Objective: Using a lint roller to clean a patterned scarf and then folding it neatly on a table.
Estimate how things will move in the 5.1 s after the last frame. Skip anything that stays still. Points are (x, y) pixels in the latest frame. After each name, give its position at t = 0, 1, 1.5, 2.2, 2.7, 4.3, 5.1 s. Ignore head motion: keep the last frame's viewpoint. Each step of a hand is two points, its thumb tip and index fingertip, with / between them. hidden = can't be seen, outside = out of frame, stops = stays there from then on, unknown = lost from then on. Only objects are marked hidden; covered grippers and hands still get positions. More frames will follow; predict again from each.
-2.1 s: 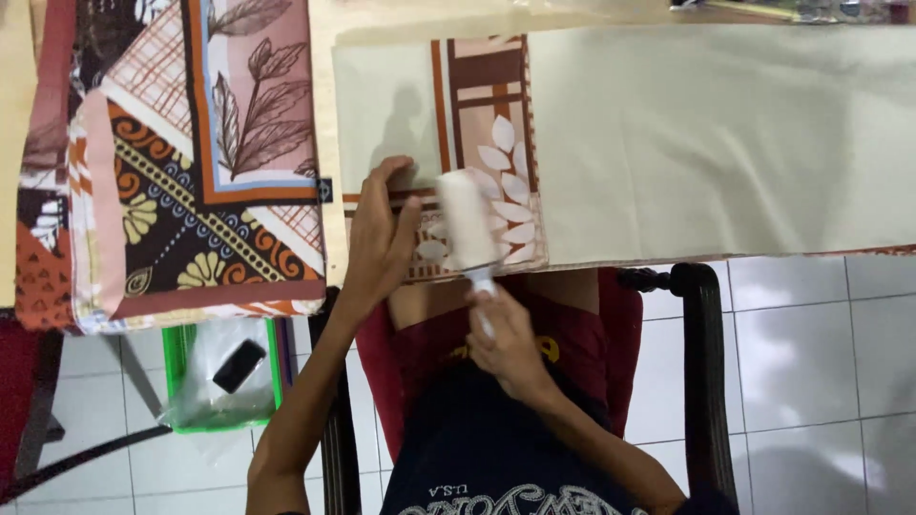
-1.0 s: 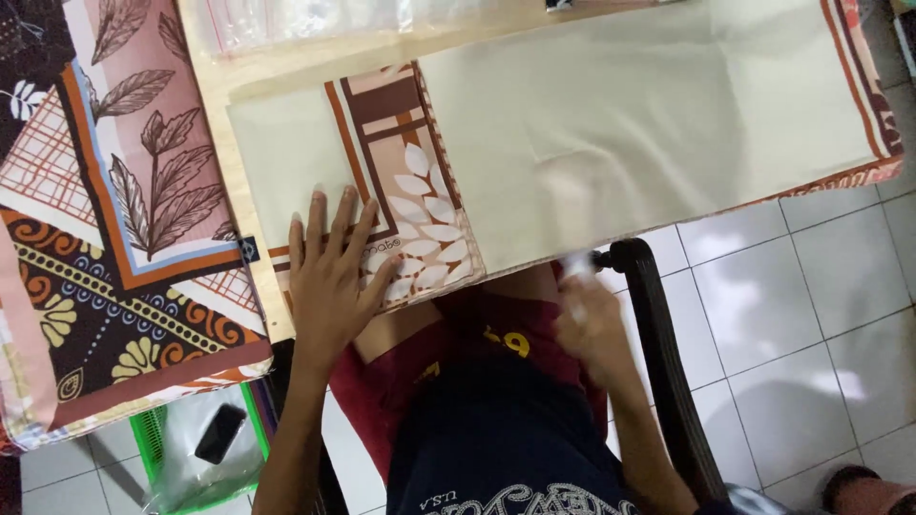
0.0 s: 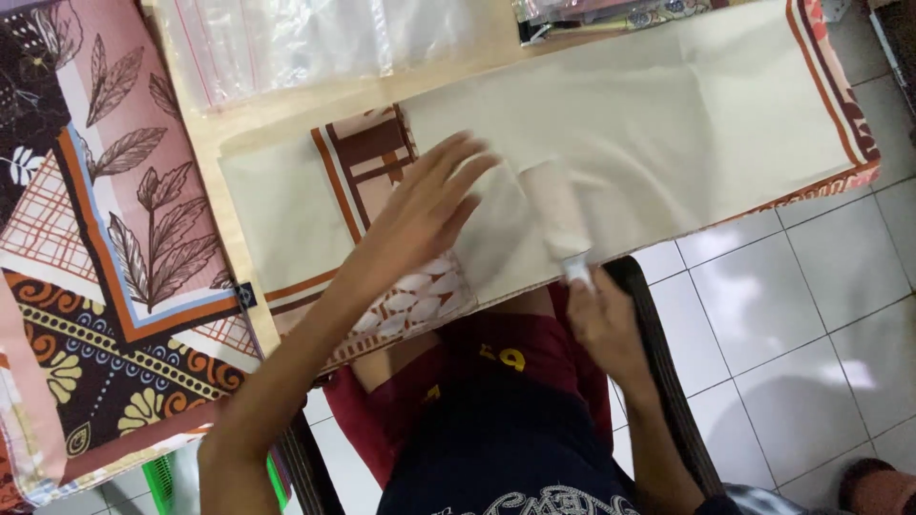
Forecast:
white lint roller: (561, 223) (560, 232) (650, 167) (540, 84) (402, 71) (64, 81) (304, 15)
cream scarf with leaf-patterned border: (558, 175) (558, 175) (558, 175) (558, 175) (558, 175) (460, 191) (550, 152)
left hand: (481, 200)/(499, 157) (572, 115)/(597, 78) (400, 120)/(380, 79) (348, 121)/(343, 118) (284, 241)/(245, 214) (164, 359)/(173, 351) (404, 281)/(412, 255)
right hand: (581, 278)/(560, 293) (575, 285)/(559, 294) (644, 234)/(616, 235) (559, 142)/(564, 124) (423, 120)/(423, 109) (77, 117)/(135, 112) unknown

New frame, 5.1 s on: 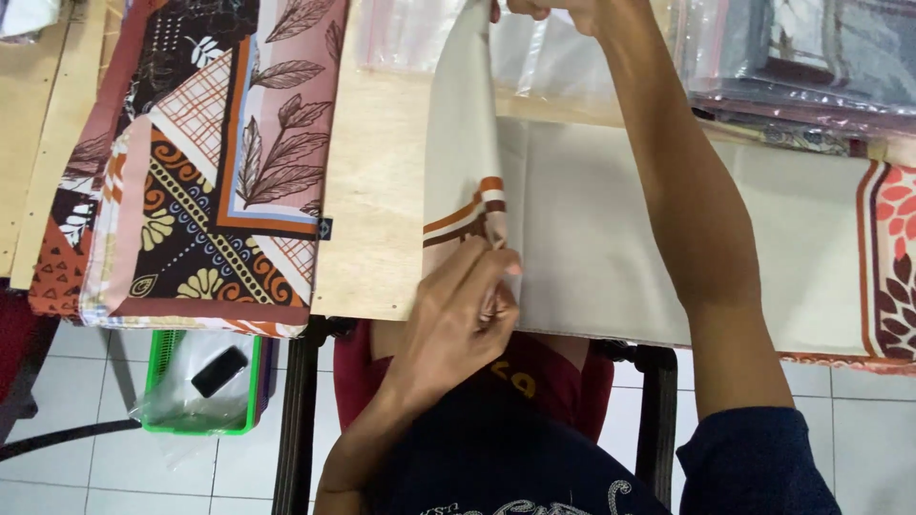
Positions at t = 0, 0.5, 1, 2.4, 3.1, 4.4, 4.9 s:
white lint roller: (503, 34) (624, 45) (589, 95) (598, 83) (597, 90) hidden hidden
cream scarf with leaf-patterned border: (658, 232) (689, 237) (691, 240) (689, 243) (687, 242) (673, 247) (664, 261)
left hand: (497, 291)/(520, 272) (593, 298)/(627, 292) (597, 319)/(627, 317) (516, 333)/(519, 289) (630, 355)/(627, 313) (558, 338)/(574, 293) (468, 326)/(479, 323)

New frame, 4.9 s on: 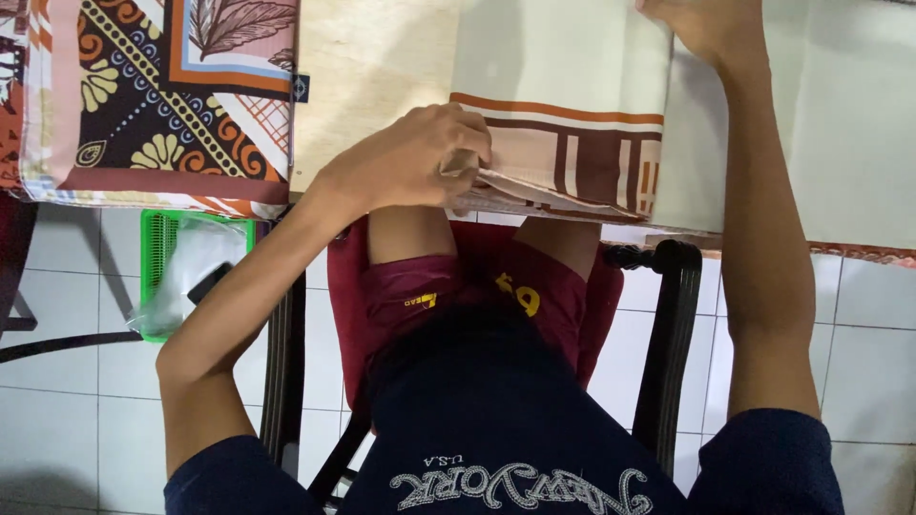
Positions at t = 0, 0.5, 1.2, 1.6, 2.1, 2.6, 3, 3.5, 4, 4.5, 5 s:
white lint roller: hidden outside outside outside (624, 103) (621, 206) (623, 196) outside outside outside outside
cream scarf with leaf-patterned border: (708, 114) (733, 101) (733, 101) (733, 101) (733, 101) (733, 101) (733, 101) (733, 101) (734, 89) (666, 73) (596, 74)
left hand: (470, 183)/(484, 180) (528, 197)/(558, 161) (532, 233)/(579, 156) (606, 150)/(648, 105) (659, 17)/outside (664, 14)/outside (668, 15)/outside (487, 89)/(477, 36) (440, 146)/(461, 122) (387, 117)/(392, 109) (305, 99)/(312, 101)

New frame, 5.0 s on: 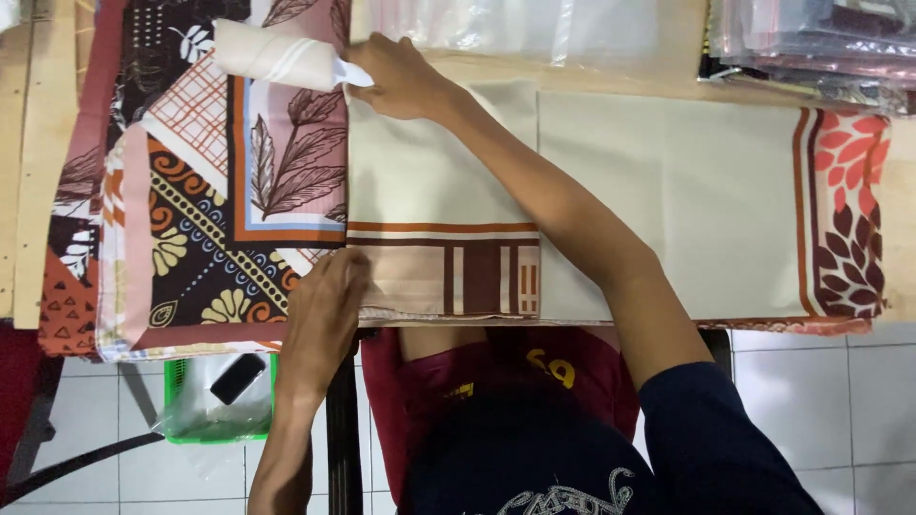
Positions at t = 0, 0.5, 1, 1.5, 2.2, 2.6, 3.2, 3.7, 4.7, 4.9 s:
white lint roller: (289, 60) (399, 156) (392, 79) (392, 100) (445, 168) (424, 326) (396, 358) (547, 263) (682, 273) (577, 269)
left hand: (364, 270)/(367, 266) (520, 341)/(541, 269) (518, 329)/(547, 287) (456, 300)/(474, 246) (370, 87)/(389, 89) (417, 126)/(424, 125) (426, 125)/(430, 120) (535, 173)/(544, 126) (544, 172)/(547, 125) (545, 171)/(552, 124)
right hand: (351, 86)/(354, 78) (452, 172)/(452, 163) (441, 95)/(444, 80) (446, 115)/(440, 100) (493, 178)/(495, 159) (490, 326)/(475, 309) (469, 364)/(453, 338) (553, 327)/(557, 326) (644, 342)/(624, 333) (585, 331)/(567, 322)

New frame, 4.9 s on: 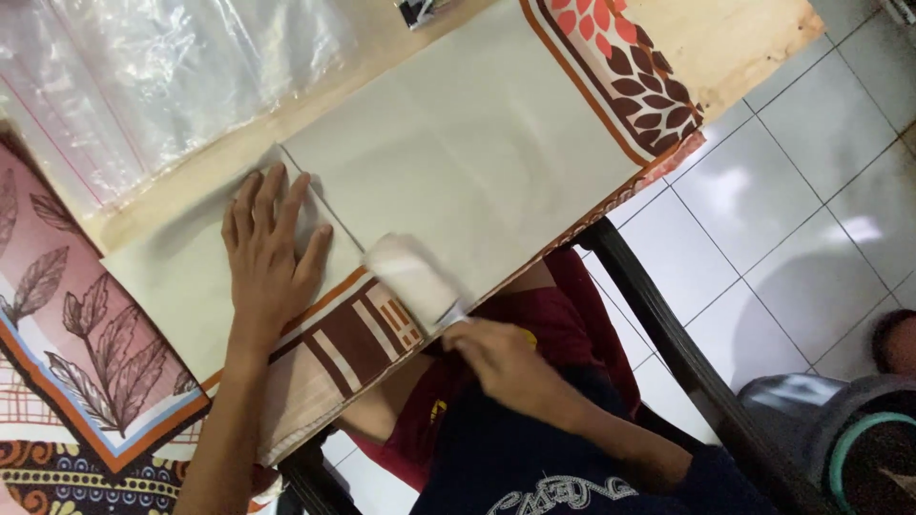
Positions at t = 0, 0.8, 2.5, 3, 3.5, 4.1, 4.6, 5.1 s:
white lint roller: (421, 286) (531, 215) (781, 18) (787, 32) (811, 41) (747, 62) (768, 53) (624, 54)
cream scarf with leaf-patterned border: (415, 212) (415, 212) (427, 201) (427, 208) (430, 207) (416, 204) (417, 193) (421, 204)
left hand: (330, 227)/(307, 180) (327, 227)/(307, 179) outside outside outside (579, 217)/(582, 218) (611, 189)/(608, 171) (547, 45)/outside
right hand: (463, 335)/(444, 338) (532, 290)/(514, 296) (707, 102)/(713, 106) (712, 106)/(724, 112) (718, 114)/(729, 112) (666, 144)/(688, 144) (688, 127)/(693, 130) (602, 130)/(593, 129)

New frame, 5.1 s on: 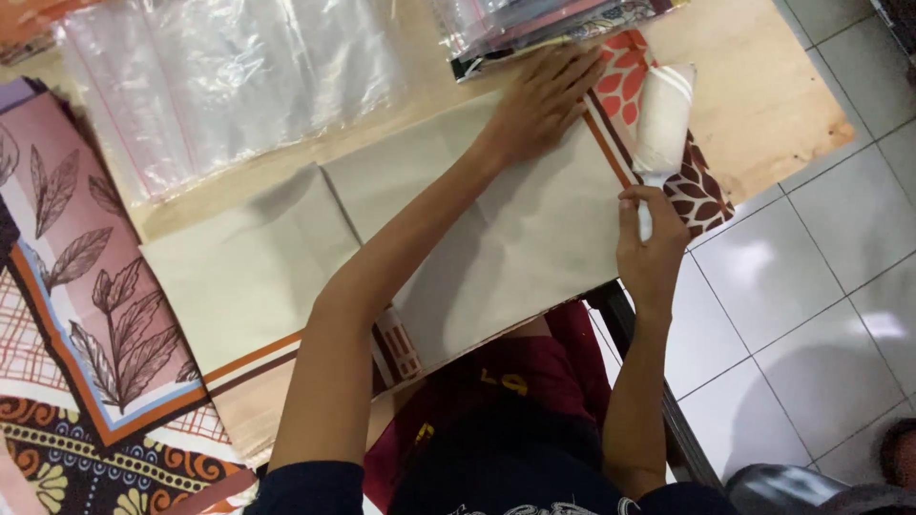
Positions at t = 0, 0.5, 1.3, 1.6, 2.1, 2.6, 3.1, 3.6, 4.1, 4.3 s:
white lint roller: (660, 134) (556, 163) (420, 158) (278, 233) (269, 240) (290, 239) (344, 207) (304, 175) (285, 218) (270, 192)
left hand: (588, 110)/(609, 64) (406, 174)/(403, 130) (292, 251)/(244, 191) (278, 268)/(181, 208) (295, 279)/(220, 217) (306, 299)/(210, 216) (337, 294)/(300, 247) (420, 390)/(413, 359) (413, 373)/(425, 322) (413, 373)/(430, 327)
right hand: (629, 201)/(620, 198) (549, 242)/(560, 226) (434, 227)/(440, 205) (320, 279)/(312, 264) (310, 292)/(312, 271) (336, 287)/(338, 266) (402, 227)/(392, 200) (349, 170)/(345, 153) (326, 208)/(317, 184) (314, 181)/(307, 165)

